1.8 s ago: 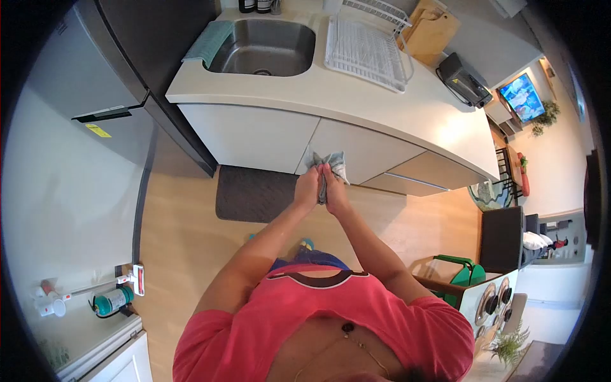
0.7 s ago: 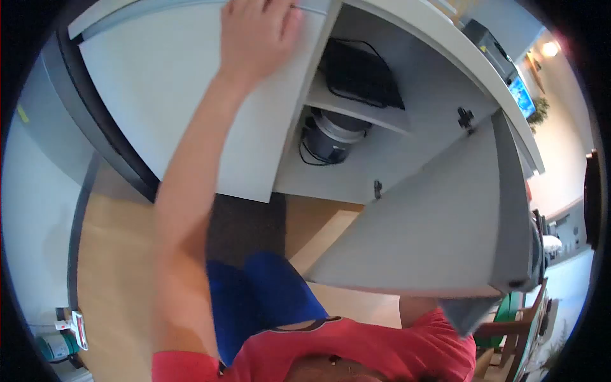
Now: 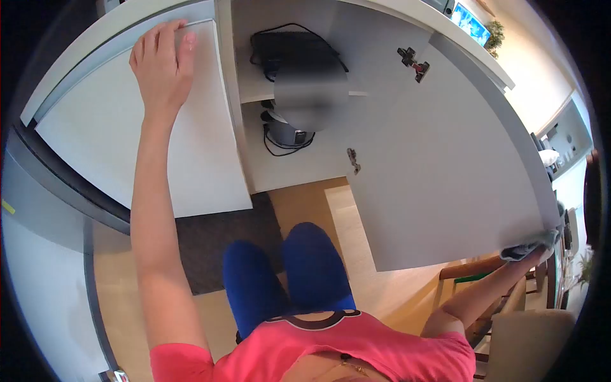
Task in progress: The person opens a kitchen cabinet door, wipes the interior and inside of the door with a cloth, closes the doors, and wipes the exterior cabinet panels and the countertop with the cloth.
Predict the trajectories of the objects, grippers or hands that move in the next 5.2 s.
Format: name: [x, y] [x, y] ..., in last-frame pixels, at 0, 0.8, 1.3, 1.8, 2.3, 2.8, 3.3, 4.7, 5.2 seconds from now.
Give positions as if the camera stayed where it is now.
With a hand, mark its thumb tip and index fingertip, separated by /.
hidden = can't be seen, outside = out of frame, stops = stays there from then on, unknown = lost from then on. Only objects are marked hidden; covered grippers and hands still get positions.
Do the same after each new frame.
grey-blue cleaning cloth: [530, 247] [372, 175] [375, 52] [361, 70] [349, 88] [258, 92] [242, 85] [281, 162] [340, 159]
white cabinet door: [449, 167] [460, 161] stops
left hand: [191, 36]/[185, 22] [195, 31]/[189, 14] [200, 33]/[185, 18] [192, 37]/[171, 23] [202, 36]/[185, 19] [203, 34]/[189, 16] [206, 36]/[190, 19] [196, 41]/[175, 22] [210, 36]/[180, 19]
right hand: [551, 235]/[558, 227] [384, 161]/[391, 150] [365, 63]/[372, 51] [351, 52]/[352, 48] [348, 87]/[348, 84] [258, 101]/[258, 95] [243, 84]/[232, 83] [265, 164]/[268, 155] [331, 161]/[338, 154]

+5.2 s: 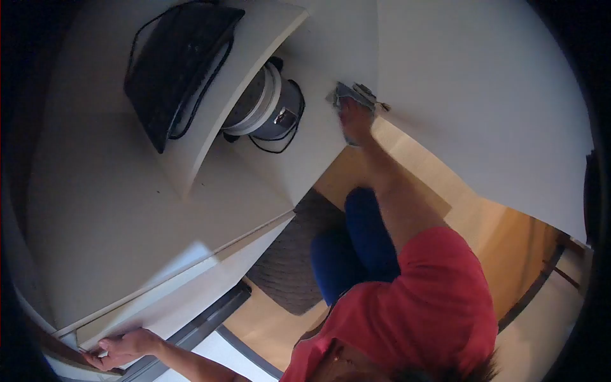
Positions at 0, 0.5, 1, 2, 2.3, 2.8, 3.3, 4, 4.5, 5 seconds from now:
grey-blue cleaning cloth: [351, 100] [354, 106] [323, 168] [320, 130] [264, 164] hidden hidden [331, 279] hidden hidden
white cabinet door: [482, 110] [482, 110] [482, 110] [482, 110] [482, 110] [482, 110] [482, 110] [482, 110] [514, 46] [517, 57]
left hand: [95, 342]/[82, 351] [94, 340]/[83, 345] [96, 338]/[83, 348] [94, 332]/[84, 328] [96, 329]/[79, 329] unknown
right hand: [342, 111]/[344, 98] [345, 118]/[346, 105] [326, 148]/[326, 137] [319, 153]/[316, 141] [269, 174]/[260, 167] unknown

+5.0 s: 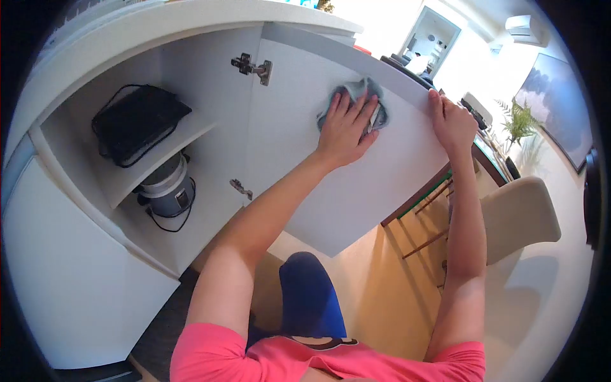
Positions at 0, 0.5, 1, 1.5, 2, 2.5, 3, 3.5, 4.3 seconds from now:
grey-blue cleaning cloth: [355, 105] [360, 84] [307, 152] [399, 96] [426, 131] [366, 104] [240, 44] [140, 74] [162, 28]
white cabinet door: [339, 143] [344, 154] [336, 134] [338, 140] [332, 139] [332, 138] [325, 137] [322, 138] [320, 140]
left hand: [369, 121]/[356, 83] [388, 108]/[372, 76] [333, 159]/[314, 141] [397, 125]/[403, 95] [425, 162]/[437, 129] [364, 124]/[356, 94] [253, 48]/[270, 31] [156, 81]/[167, 51] [225, 12]/outside
right hand: [434, 92]/[442, 112] [434, 91]/[438, 107] [437, 90]/[437, 110] [451, 91]/[442, 112] [459, 97]/[446, 119] [444, 96]/[444, 119] [438, 93]/[445, 117] [439, 97]/[446, 113] [433, 93]/[445, 104]

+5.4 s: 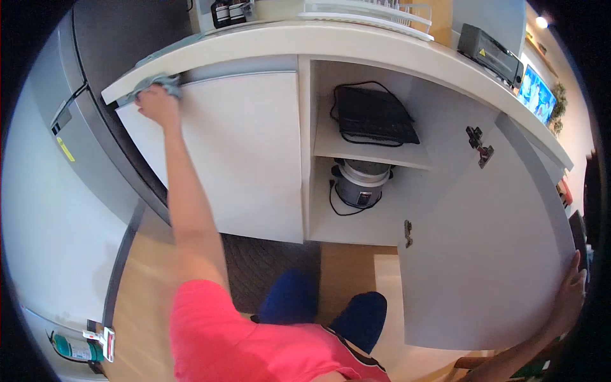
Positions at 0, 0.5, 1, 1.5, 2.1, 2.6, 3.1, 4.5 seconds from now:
grey-blue cleaning cloth: [156, 90] [283, 96] [199, 145] [138, 109] [178, 171] [270, 170] [381, 213] [520, 272]
white cabinet door: [482, 244] [474, 254] [464, 259] [444, 255] [445, 266] [472, 263] [485, 282] [496, 290]
left hand: [158, 89]/[152, 88] [277, 105]/[270, 85] [208, 137]/[180, 127] [132, 103]/[117, 109] [175, 163]/[172, 167] [279, 182]/[285, 166] [367, 192]/[385, 186] [524, 299]/[544, 272]

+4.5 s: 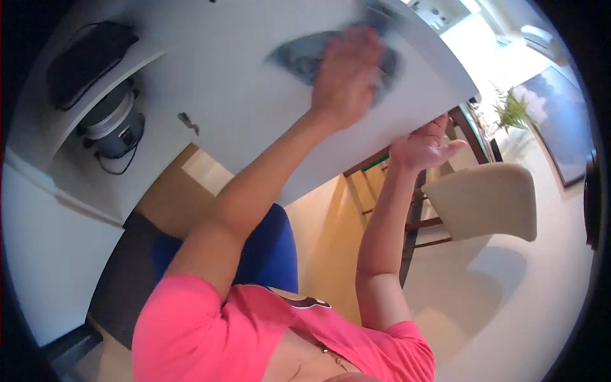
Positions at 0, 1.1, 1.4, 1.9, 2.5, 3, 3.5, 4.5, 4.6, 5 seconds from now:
grey-blue cleaning cloth: [339, 59] [342, 83] [245, 115] [280, 31] [210, 89] [204, 107] [218, 159] [240, 164] [222, 161] [230, 219]
white cabinet door: [320, 95] [310, 61] [312, 63] [312, 77] [308, 76] [296, 77] [309, 100] [309, 101] [308, 100] [301, 102]
left hand: [370, 83]/[378, 44] [341, 103]/[364, 73] [262, 122]/[236, 97] [299, 50]/[287, 5] [221, 88]/[205, 81] [220, 105]/[211, 98] [220, 153]/[217, 154] [248, 173]/[242, 169] [224, 162]/[225, 159] [235, 221]/[239, 219]
right hand: [469, 150]/[441, 98] [430, 110]/[416, 97] [435, 115]/[419, 104] [431, 117]/[432, 109] [429, 114]/[418, 108] [430, 122]/[418, 113] [428, 120]/[419, 111] [429, 116]/[422, 110] [429, 115]/[422, 109] [425, 123]/[414, 116]

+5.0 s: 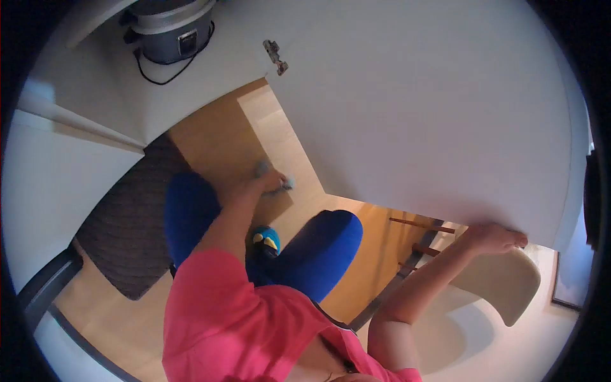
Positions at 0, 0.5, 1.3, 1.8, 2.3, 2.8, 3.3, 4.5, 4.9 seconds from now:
grey-blue cleaning cloth: [274, 179] [240, 164] [124, 264] [78, 299] [105, 104] hidden hidden hidden hidden
white cabinet door: [425, 115] [471, 158] hidden hidden hidden hidden hidden hidden hidden
left hand: [280, 184]/[283, 182] [216, 153]/[222, 142] [108, 277]/[101, 269] unknown
right hand: [527, 245]/[517, 218] [501, 292]/[502, 269] unknown

